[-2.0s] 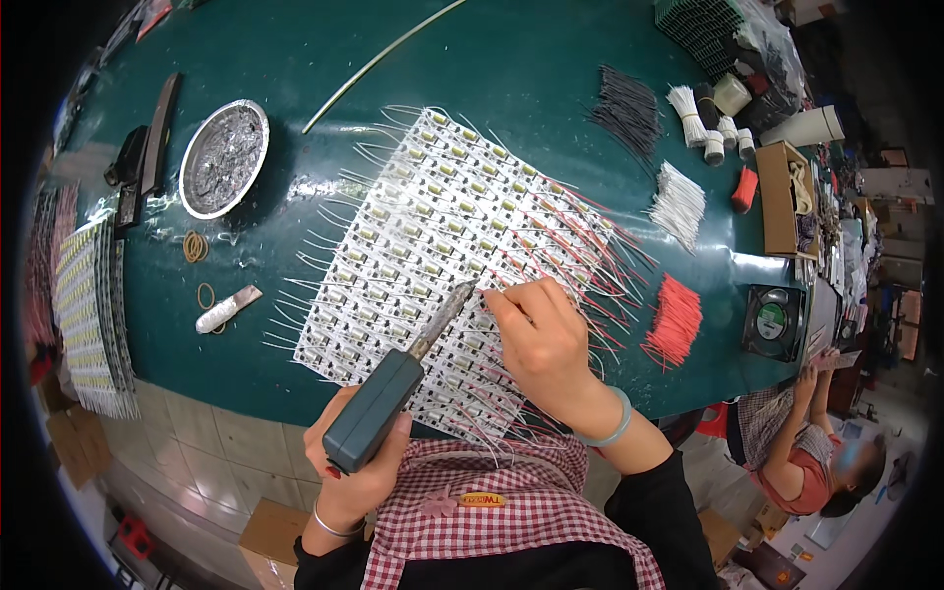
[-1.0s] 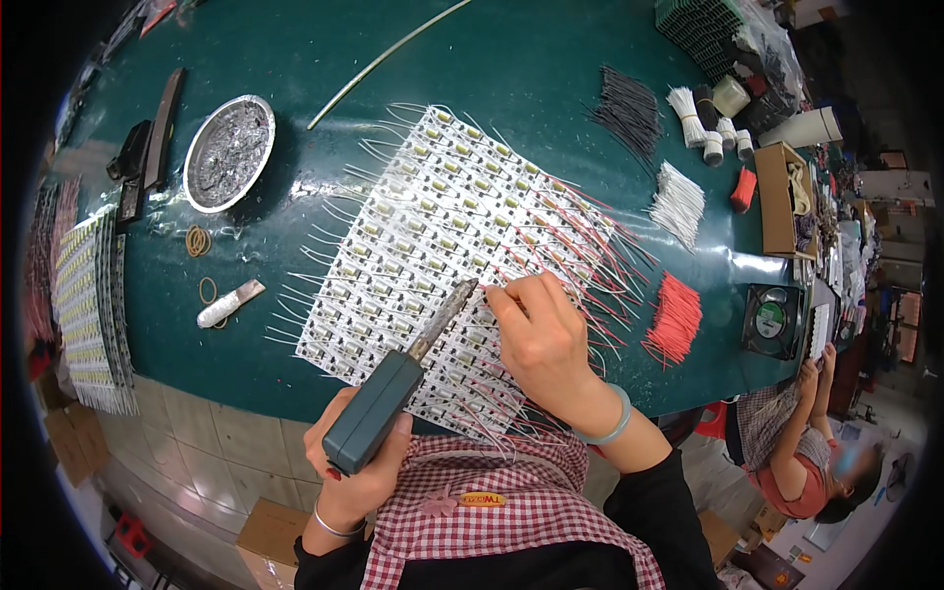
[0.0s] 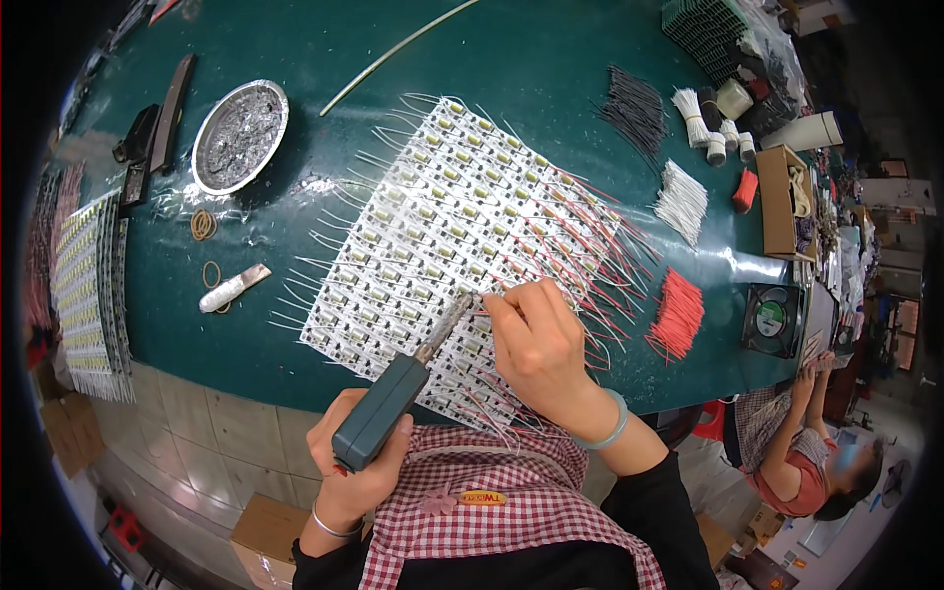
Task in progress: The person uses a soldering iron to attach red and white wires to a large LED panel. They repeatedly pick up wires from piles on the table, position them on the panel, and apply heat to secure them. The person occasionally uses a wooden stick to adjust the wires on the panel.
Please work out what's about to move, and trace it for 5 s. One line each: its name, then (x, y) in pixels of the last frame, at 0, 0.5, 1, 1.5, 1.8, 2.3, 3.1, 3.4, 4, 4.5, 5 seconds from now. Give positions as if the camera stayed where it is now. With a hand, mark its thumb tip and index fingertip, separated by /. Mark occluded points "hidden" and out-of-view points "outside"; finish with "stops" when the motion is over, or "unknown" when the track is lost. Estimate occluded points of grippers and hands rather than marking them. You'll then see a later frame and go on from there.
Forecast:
dark green soldering gun: (392, 392) (373, 398) (324, 365) (298, 366) (301, 374) (312, 386) (319, 382) (315, 388) (372, 403) (369, 410) (378, 409)
small bunch of red wires: (490, 295) (483, 295) (478, 288) (452, 292) hidden hidden hidden hidden (485, 309) stops
left hand: (404, 417)/(390, 405) (396, 422)/(380, 406) (361, 413)/(356, 381) (349, 422)/(339, 406) (347, 415)/(322, 374) (353, 421)/(339, 389) (357, 419)/(344, 384) (347, 417)/(322, 386) (392, 432)/(375, 412) (390, 436)/(378, 418) (392, 439)/(381, 421)
right hand: (502, 323)/(494, 298) (501, 328)/(491, 303) (494, 326)/(486, 292) (467, 337)/(456, 300) (480, 326)/(474, 313) (477, 316)/(480, 316) (461, 324)/(467, 320) (469, 319)/(473, 315) (488, 320)/(492, 319) (488, 324)/(491, 325) (486, 327)/(493, 329)

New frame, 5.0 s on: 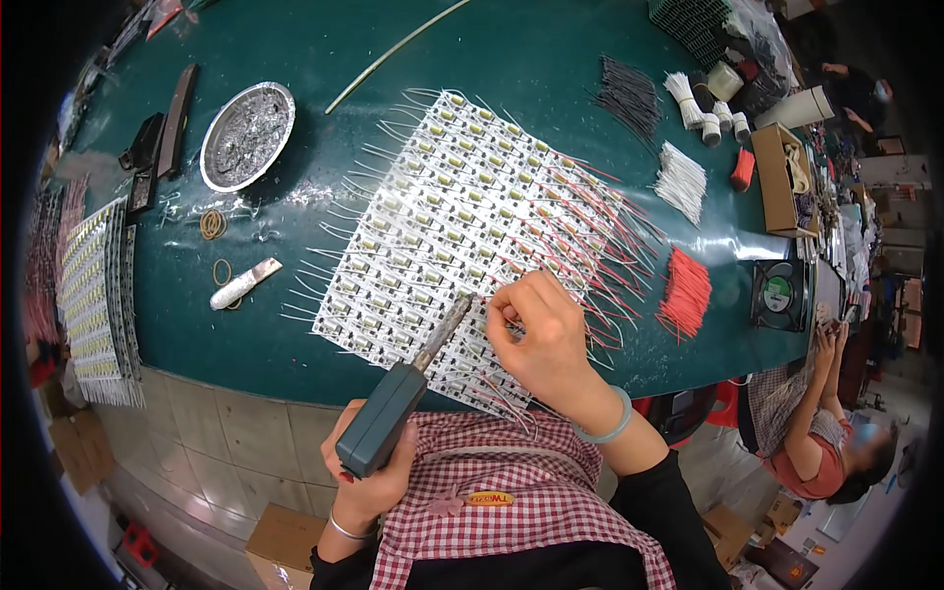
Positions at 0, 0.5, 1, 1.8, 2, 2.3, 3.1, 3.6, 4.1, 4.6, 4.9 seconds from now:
dark green soldering gun: (392, 400) (394, 398) (383, 398) (362, 401) (272, 409) (177, 301) (199, 333) (205, 339) (214, 349) (233, 390) (292, 396)
small bunch of red wires: hidden hidden hidden hidden hidden hidden hidden (681, 268) (700, 251) (629, 266) (540, 286)
left hand: (408, 430)/(397, 412) (407, 426)/(397, 414) (399, 427)/(387, 409) (385, 426)/(366, 405) (291, 404)/(253, 381) (211, 321)/(195, 305) (242, 341)/(224, 342) (246, 347)/(234, 352) (254, 363)/(232, 350) (276, 406)/(244, 384) (334, 432)/(296, 382)
right hand: (499, 311)/(506, 312) (498, 311)/(506, 311) (498, 309)/(506, 309) (498, 309)/(505, 305) (498, 304)/(504, 302) (501, 306)/(508, 303) (676, 279)/(679, 277) (682, 279)/(684, 274) (706, 269)/(704, 260) (692, 241)/(690, 239) (574, 295)/(558, 284)

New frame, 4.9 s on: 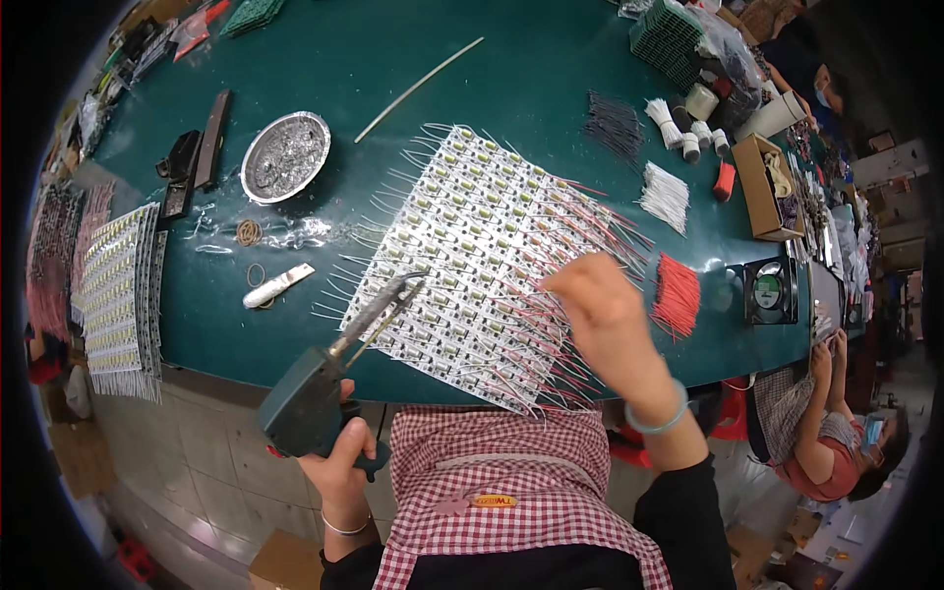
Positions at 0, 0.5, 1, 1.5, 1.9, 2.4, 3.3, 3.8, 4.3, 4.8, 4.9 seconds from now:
dark green soldering gun: (314, 389) (379, 407) (399, 405) (404, 406) (391, 412) (390, 423) (397, 427) (386, 436) (387, 445) stops
small bunch of red wires: (538, 286) (482, 321) (483, 319) (485, 319) (483, 318) (479, 333) (477, 335) (476, 335) (472, 353) stops
left hand: (353, 424)/(319, 377) (406, 434)/(388, 413) (413, 433)/(402, 417) (413, 432)/(404, 417) (408, 438)/(398, 420) (407, 449)/(395, 429) (407, 450)/(396, 436) (404, 459)/(391, 439) (399, 468)/(390, 452) stops
right hand: (569, 294)/(554, 283) (508, 339)/(492, 321) (506, 341)/(490, 320) (503, 344)/(489, 321) (504, 344)/(491, 322) (500, 354)/(487, 334) (498, 355)/(482, 339) (498, 355)/(484, 337) (492, 369)/(477, 354) stops

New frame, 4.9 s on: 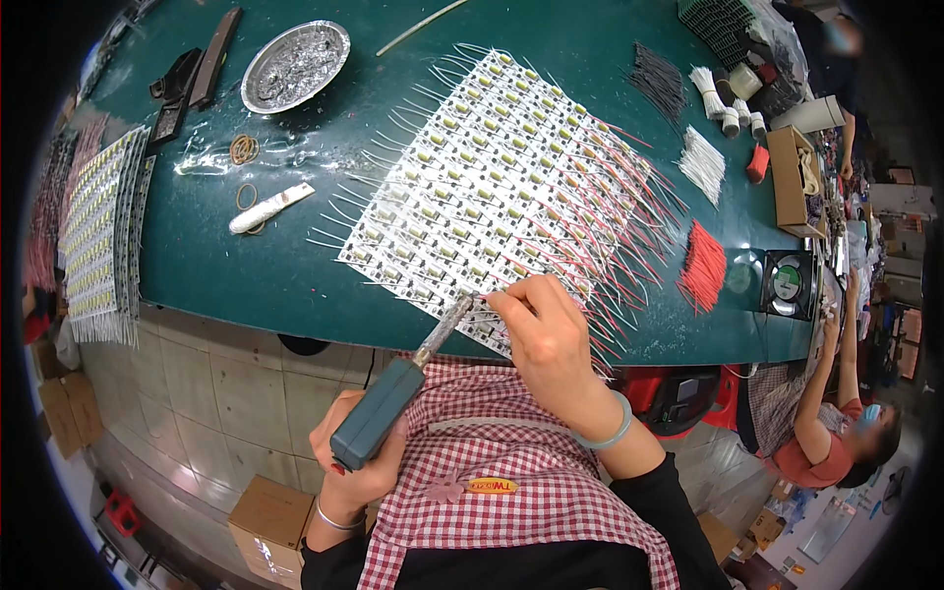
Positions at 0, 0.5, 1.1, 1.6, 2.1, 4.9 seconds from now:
dark green soldering gun: (389, 395) (375, 407) (375, 413) (375, 416) (375, 415) (118, 94)
small bunch of red wires: (491, 295) (490, 294) (482, 312) (481, 309) (481, 312) hidden
left hand: (400, 419)/(388, 405) (392, 432)/(381, 413) (391, 437)/(379, 419) (391, 439)/(380, 420) (390, 440)/(380, 422) (121, 155)/(79, 171)
right hand: (511, 317)/(498, 299) (512, 314)/(496, 297) (499, 334)/(488, 318) (500, 328)/(487, 313) (504, 325)/(488, 313) (688, 165)/(693, 163)

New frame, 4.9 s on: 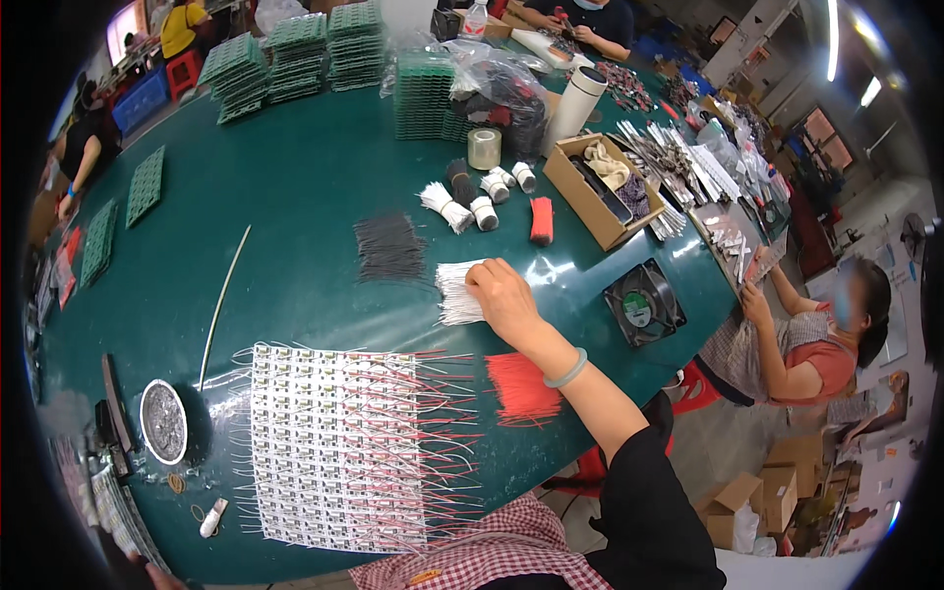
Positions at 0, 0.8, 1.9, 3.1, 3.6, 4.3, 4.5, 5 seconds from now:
dark green soldering gun: (115, 528) (188, 491) (301, 441) (305, 447) (311, 460) (320, 458) (311, 463) (308, 475)
small bunch of white wires: (468, 280) (432, 282) (353, 356) (353, 355) (353, 372) stops
left hand: (143, 557)/(127, 562) (222, 510)/(194, 490) (324, 467)/(307, 457) (328, 469)/(313, 458) (332, 485)/(315, 472) (336, 483)/(325, 476) (332, 484)/(319, 475) (329, 497)/(313, 485)
right hand: (470, 287)/(471, 283) (451, 297)/(447, 291) (373, 371)/(357, 358) (370, 370)/(358, 359) (374, 389)/(356, 374) stops

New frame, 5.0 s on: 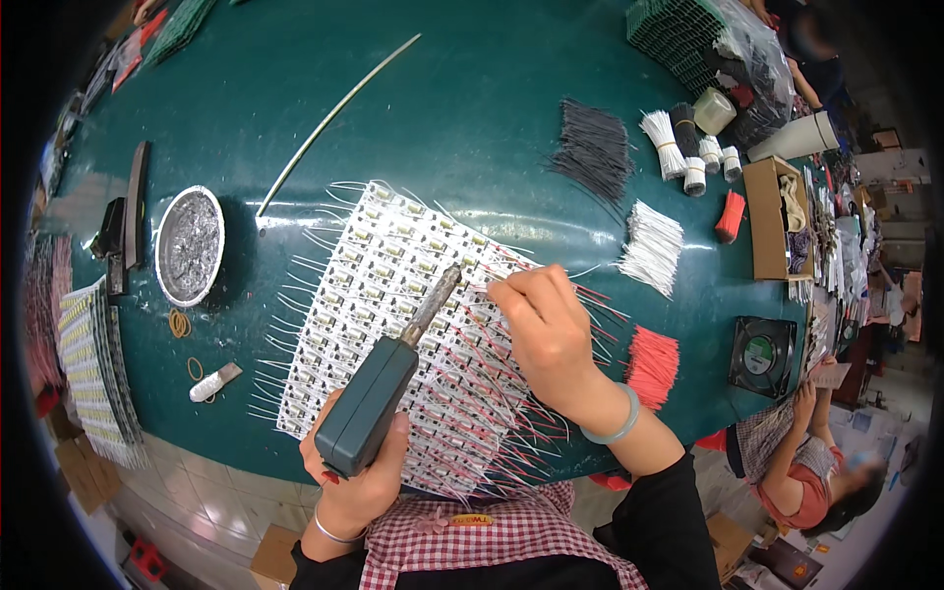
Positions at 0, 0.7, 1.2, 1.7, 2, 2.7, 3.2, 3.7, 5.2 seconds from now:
dark green soldering gun: (379, 382) (392, 387) (395, 386) (380, 394) (392, 385) (129, 394) (215, 392) (353, 409) (361, 416)
small bunch of white wires: (493, 280) (483, 290) (483, 290) (482, 288) (482, 290) (478, 289) (571, 328) (472, 312) (479, 313)
left hand: (397, 419)/(383, 399) (403, 425)/(390, 410) (403, 422)/(393, 411) (397, 428)/(385, 408) (403, 419)/(392, 402) (167, 408)/(144, 393) (264, 418)/(227, 389) (382, 441)/(363, 422) (385, 446)/(368, 428)
right hand: (509, 315)/(498, 285) (496, 322)/(489, 296) (497, 321)/(488, 294) (499, 320)/(488, 296) (498, 319)/(489, 296) (493, 322)/(481, 295) (588, 355)/(582, 325) (493, 341)/(479, 317) (502, 341)/(488, 317)

